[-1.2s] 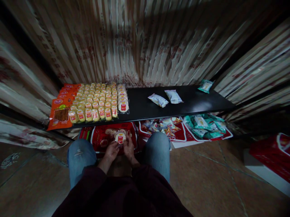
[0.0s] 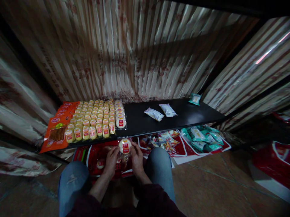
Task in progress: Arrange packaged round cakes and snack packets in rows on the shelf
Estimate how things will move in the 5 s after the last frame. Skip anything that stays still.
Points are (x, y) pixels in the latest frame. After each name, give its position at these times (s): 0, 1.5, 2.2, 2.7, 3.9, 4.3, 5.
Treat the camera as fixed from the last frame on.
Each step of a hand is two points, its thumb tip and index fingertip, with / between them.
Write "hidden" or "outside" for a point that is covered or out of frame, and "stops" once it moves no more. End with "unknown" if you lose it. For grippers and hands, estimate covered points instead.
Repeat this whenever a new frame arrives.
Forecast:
wrapped round white cake with red label: (125, 146) (126, 143) (121, 146) (122, 144) (125, 137) (124, 132) (123, 126)
left hand: (121, 147)/(121, 148) (123, 143)/(124, 143) (117, 144)/(120, 141) (118, 143)/(123, 141) (121, 144)/(121, 138) (121, 138)/(122, 131) (123, 135)/(123, 127)
right hand: (131, 146)/(131, 143) (129, 146)/(127, 142) (129, 150)/(126, 146) (125, 151)/(125, 144) (130, 139)/(129, 136) (129, 133)/(128, 130) (128, 127)/(127, 125)

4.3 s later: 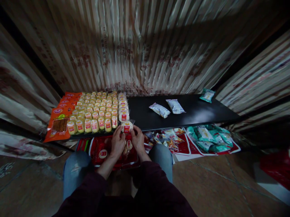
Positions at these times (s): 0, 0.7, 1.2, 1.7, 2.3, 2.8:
wrapped round white cake with red label: (127, 127) (126, 121) stops
left hand: (124, 134)/(125, 127) (126, 131)/(125, 122) (126, 132)/(125, 122) (126, 136)/(126, 125) (125, 136)/(126, 125) (124, 146)/(128, 140)
right hand: (132, 129)/(131, 126) (131, 122)/(130, 120) (130, 122)/(129, 120) (130, 120)/(130, 116) (132, 121)/(132, 118) (128, 140)/(124, 137)

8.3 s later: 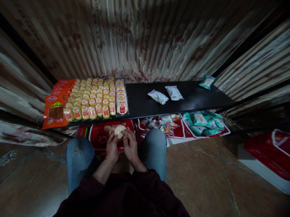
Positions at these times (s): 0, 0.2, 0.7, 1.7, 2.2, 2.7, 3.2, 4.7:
wrapped round white cake with red label: (120, 131) (120, 131) (121, 131) (126, 131) (125, 126) (124, 116) (123, 112) (123, 110)
left hand: (118, 135)/(117, 131) (117, 135)/(117, 132) (118, 134)/(118, 132) (123, 137)/(125, 133) (122, 133)/(123, 127) (121, 124)/(122, 116) (122, 121)/(123, 112) (123, 122)/(124, 112)

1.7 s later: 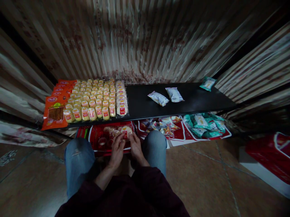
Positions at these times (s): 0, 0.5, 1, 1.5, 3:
wrapped round white cake with red label: (126, 133) (125, 128) (124, 118) (123, 113) (123, 111)
left hand: (123, 139)/(125, 134) (121, 134)/(122, 129) (121, 126)/(122, 118) (122, 123)/(123, 113) (122, 123)/(124, 114)

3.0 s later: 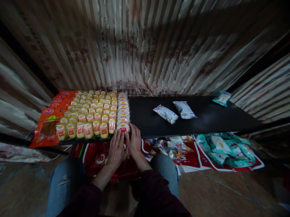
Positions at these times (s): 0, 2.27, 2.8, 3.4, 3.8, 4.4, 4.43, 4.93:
wrapped round pale cake with red label: hidden hidden (120, 149) (121, 154) (120, 157) (121, 158) (120, 158) (125, 162)
left hand: (122, 144)/(125, 133) (117, 156)/(118, 150) (118, 160)/(121, 152) (117, 165)/(119, 157) (116, 163)/(118, 157) (113, 166)/(118, 158) (113, 166)/(118, 158) (116, 167)/(121, 159)

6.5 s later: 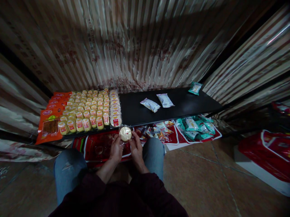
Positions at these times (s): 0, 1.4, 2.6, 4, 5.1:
wrapped round pale cake with red label: (125, 133) (125, 137) (132, 139) (140, 134) (139, 121)
left hand: (121, 135)/(123, 134) (124, 139)/(123, 138) (134, 144)/(132, 143) (141, 139)/(141, 138) (137, 123)/(135, 123)
right hand: (130, 139)/(132, 132) (131, 139)/(131, 133) (138, 144)/(136, 141) unknown

